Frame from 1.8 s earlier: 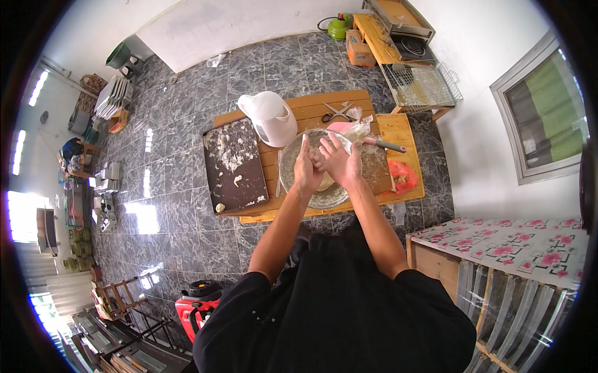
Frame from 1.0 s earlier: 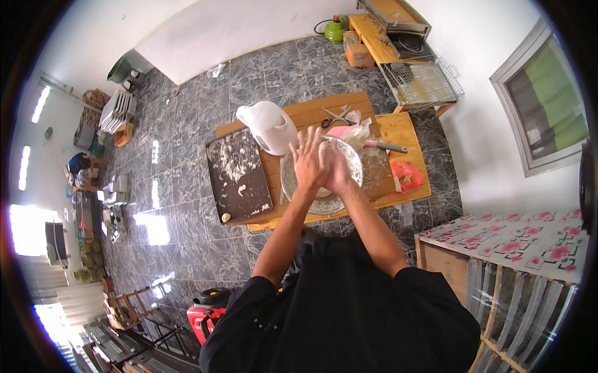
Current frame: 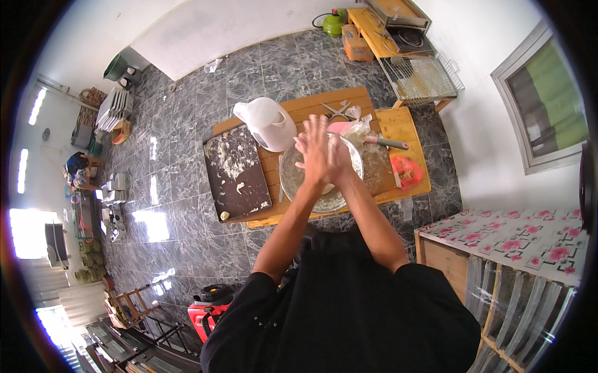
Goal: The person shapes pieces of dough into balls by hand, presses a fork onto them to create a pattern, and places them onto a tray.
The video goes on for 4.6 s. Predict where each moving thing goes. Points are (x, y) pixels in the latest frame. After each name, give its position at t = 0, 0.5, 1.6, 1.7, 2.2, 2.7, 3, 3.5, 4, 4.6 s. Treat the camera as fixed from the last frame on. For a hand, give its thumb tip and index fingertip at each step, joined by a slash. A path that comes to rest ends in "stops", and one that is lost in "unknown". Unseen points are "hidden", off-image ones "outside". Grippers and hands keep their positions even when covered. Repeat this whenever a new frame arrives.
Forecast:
left hand: (333, 141)/(320, 119) (323, 135)/(317, 120) (319, 123)/(299, 93) (338, 144)/(322, 107) (294, 134)/(302, 106) (343, 133)/(330, 106) (305, 131)/(312, 111) (340, 149)/(336, 122) (279, 140)/(293, 117) (302, 134)/(324, 122)
right hand: (339, 134)/(310, 130) (330, 131)/(313, 126) (330, 129)/(305, 124) (354, 117)/(317, 106) (345, 125)/(309, 118) (340, 135)/(311, 127) (329, 140)/(315, 129) (352, 122)/(325, 114) (329, 139)/(312, 131) (345, 128)/(319, 124)

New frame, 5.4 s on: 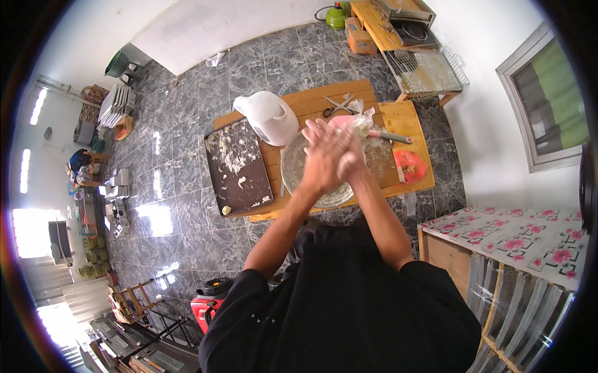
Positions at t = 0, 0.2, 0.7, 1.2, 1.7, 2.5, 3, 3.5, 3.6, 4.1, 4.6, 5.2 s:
small dough ball: (329, 154) (330, 154) (334, 153) hidden hidden (333, 155) (333, 157) (343, 163) (341, 164) (342, 161) (343, 159) (337, 155)
metal fork: (282, 186) (282, 186) (282, 186) (282, 186) (282, 186) (282, 186) (282, 186) (282, 186) (282, 186) (279, 163) (272, 161) (338, 149)
left hand: (358, 160)/(353, 128) (340, 134)/(323, 109) (285, 126)/(315, 101) (359, 152)/(349, 123) (345, 133)/(335, 106) (282, 123)/(301, 94) (325, 128)/(329, 108) (281, 176)/(279, 178) (280, 175)/(277, 178) (279, 175)/(275, 177) (255, 187)/(258, 184) (315, 186)/(321, 170)
right hand: (346, 125)/(308, 125) (336, 125)/(298, 129) (340, 128)/(309, 123) (354, 134)/(320, 120) (344, 133)/(313, 128) (345, 124)/(313, 117) (341, 128)/(311, 120) (354, 133)/(326, 127) (351, 134)/(323, 127) unknown

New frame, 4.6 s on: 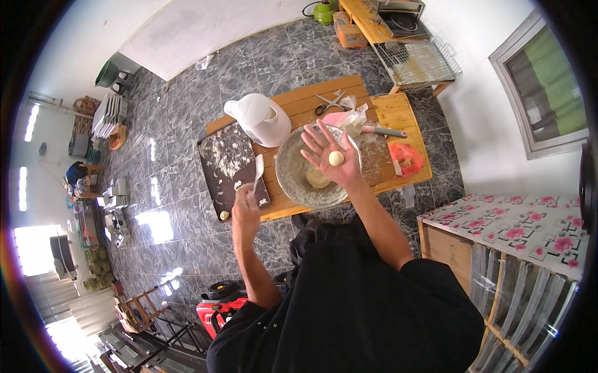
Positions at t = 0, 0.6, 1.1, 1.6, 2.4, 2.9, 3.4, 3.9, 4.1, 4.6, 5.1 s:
metal fork: (257, 177) (320, 168) (321, 166) (323, 170) (323, 175) (322, 170) (322, 169) (321, 172) (322, 173) (324, 176) (325, 177)
left hand: (249, 193)/(252, 189) (309, 188)/(314, 172) (312, 189)/(317, 172) (313, 192)/(318, 176) stops

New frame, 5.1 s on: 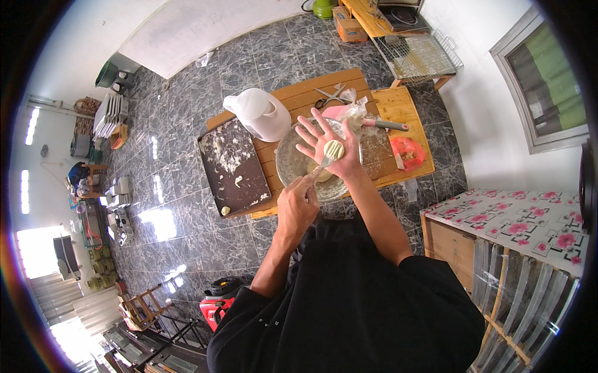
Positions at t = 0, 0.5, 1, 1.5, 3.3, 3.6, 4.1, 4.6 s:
right hand: (348, 118)/(313, 111) (347, 119)/(312, 113) (341, 121)/(316, 111) (331, 135)/(316, 111) stops

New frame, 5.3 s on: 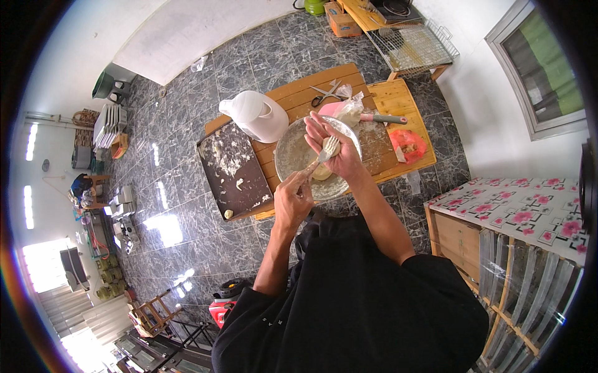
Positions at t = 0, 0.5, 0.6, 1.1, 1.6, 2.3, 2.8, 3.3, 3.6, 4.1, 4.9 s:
small dough ball: (332, 145) (331, 146) (331, 145) (333, 144) (335, 142) (335, 145) (320, 157) (306, 168) (289, 175) (280, 186) (241, 205)
metal fork: (319, 160) (319, 161) (318, 161) (319, 161) (319, 162) (270, 165) (278, 165) (270, 161) stops
left hand: (306, 181)/(314, 166) (306, 180)/(314, 166) (306, 179)/(314, 166) (307, 179)/(314, 166) (304, 183)/(314, 166) (271, 184)/(272, 173) (284, 175)/(277, 168) (280, 169)/(280, 163) (287, 175)/(282, 170) (278, 185)/(278, 181) (239, 206)/(238, 203)
right hand: (331, 124)/(314, 115) (330, 125)/(316, 114) (330, 125)/(316, 114) (331, 123)/(319, 112) (334, 119)/(322, 108) (348, 116)/(325, 106) unknown

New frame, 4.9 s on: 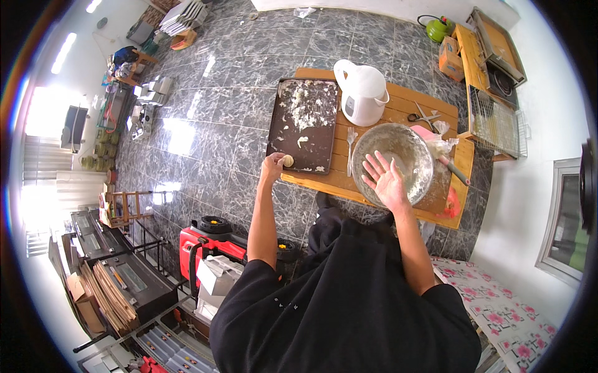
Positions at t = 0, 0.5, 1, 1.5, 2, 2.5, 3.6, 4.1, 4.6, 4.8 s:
large lump of dough: (396, 166) (396, 166) (396, 166) (394, 177) (386, 177) (387, 175) (384, 176) (390, 177) stops
small torn piece of dough: hidden hidden hidden hidden hidden hidden (378, 167) (381, 155) (400, 170) (380, 158)
left hand: (283, 159)/(283, 156) (279, 158)/(278, 155) (354, 153)/(356, 145) (382, 177)/(386, 170) (381, 173)/(382, 168) (383, 173)/(384, 165) (383, 170)/(380, 169) (382, 150)/(385, 150) (376, 144)/(379, 138) (377, 139)/(383, 137)
right hand: (396, 160)/(376, 152) (407, 163)/(388, 155) (418, 170)/(413, 165) (386, 184)/(396, 164) (384, 174)/(389, 165) (383, 173)/(388, 167) (378, 173)/(380, 163) (392, 152)/(388, 146) (411, 152)/(397, 155) (399, 147)/(383, 151)

